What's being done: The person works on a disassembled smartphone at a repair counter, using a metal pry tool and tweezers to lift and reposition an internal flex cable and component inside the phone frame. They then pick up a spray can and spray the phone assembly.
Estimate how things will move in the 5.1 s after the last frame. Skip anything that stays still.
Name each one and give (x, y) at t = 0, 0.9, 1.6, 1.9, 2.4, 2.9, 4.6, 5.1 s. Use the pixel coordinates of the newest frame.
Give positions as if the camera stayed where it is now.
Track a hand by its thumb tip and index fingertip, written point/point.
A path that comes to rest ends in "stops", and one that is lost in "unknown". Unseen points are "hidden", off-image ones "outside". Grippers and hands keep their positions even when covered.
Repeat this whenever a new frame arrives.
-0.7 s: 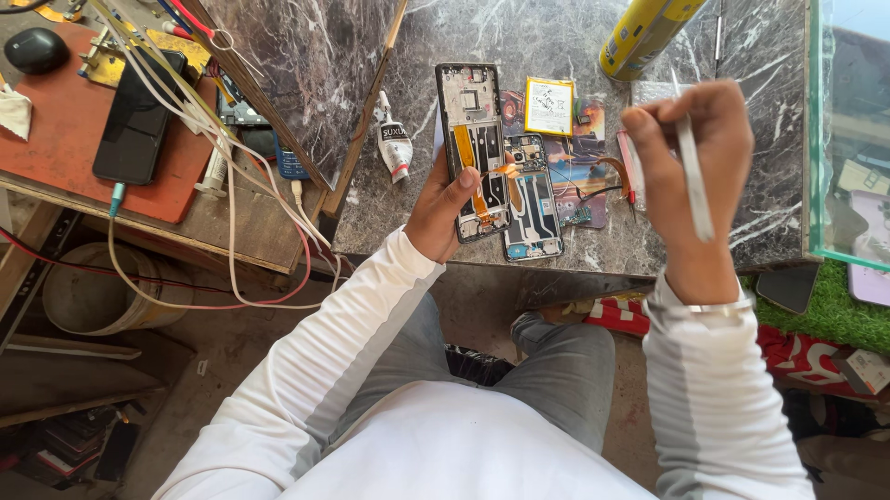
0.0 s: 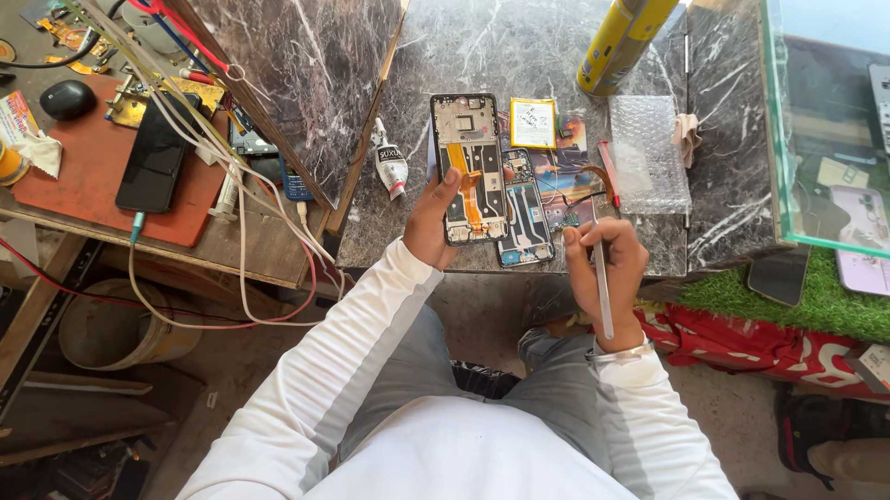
phone frame with orange flex cable: (469, 167) (481, 151) (489, 182) (487, 187) (475, 184) (468, 175) (478, 171) (476, 169)
metal tweezers: (602, 282) (619, 261) (622, 274) (623, 279) (678, 243) (678, 168) (640, 204) (640, 204)
yellow spray can: (626, 39) (626, 39) (626, 39) (626, 39) (626, 39) (626, 39) hidden outside
left hand: (450, 168)/(481, 150) (462, 150)/(491, 136) (465, 173)/(506, 166) (454, 178)/(505, 175) (438, 170)/(494, 171) (434, 162)/(487, 159) (455, 164)/(497, 155) (450, 165)/(496, 155)
right hand: (569, 235)/(590, 241) (586, 207)/(606, 211) (585, 230)/(602, 233) (584, 239)/(602, 241) (632, 228)/(613, 216) (647, 209)/(655, 224) unknown

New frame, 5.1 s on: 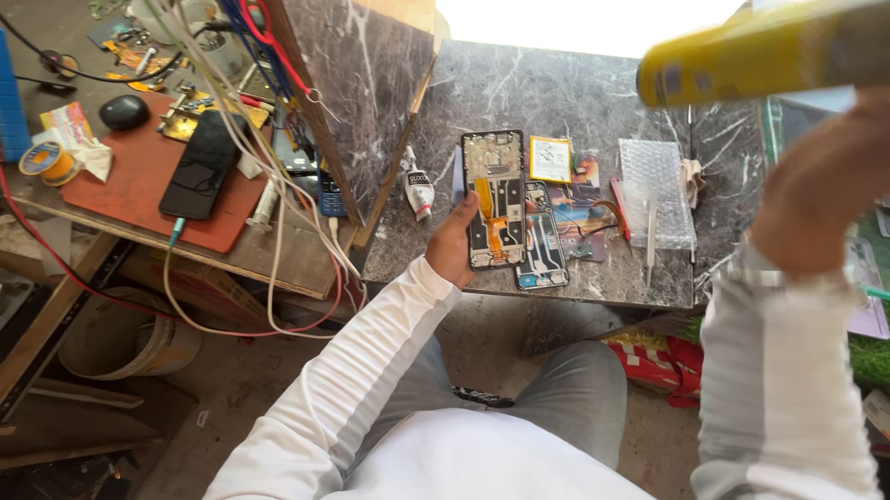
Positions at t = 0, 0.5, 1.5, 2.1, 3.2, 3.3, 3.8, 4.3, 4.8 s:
yellow spray can: (772, 56) (597, 415) (579, 393) (581, 391) (577, 386) (578, 385) (621, 365) (702, 65) (649, 71)
right hand: (767, 86)/outside (608, 419)/(620, 340) (575, 376)/(587, 314) (580, 373)/(594, 312) (577, 368)/(593, 309) (576, 368)/(593, 308) (659, 373)/(708, 290) (703, 3)/outside (636, 27)/outside

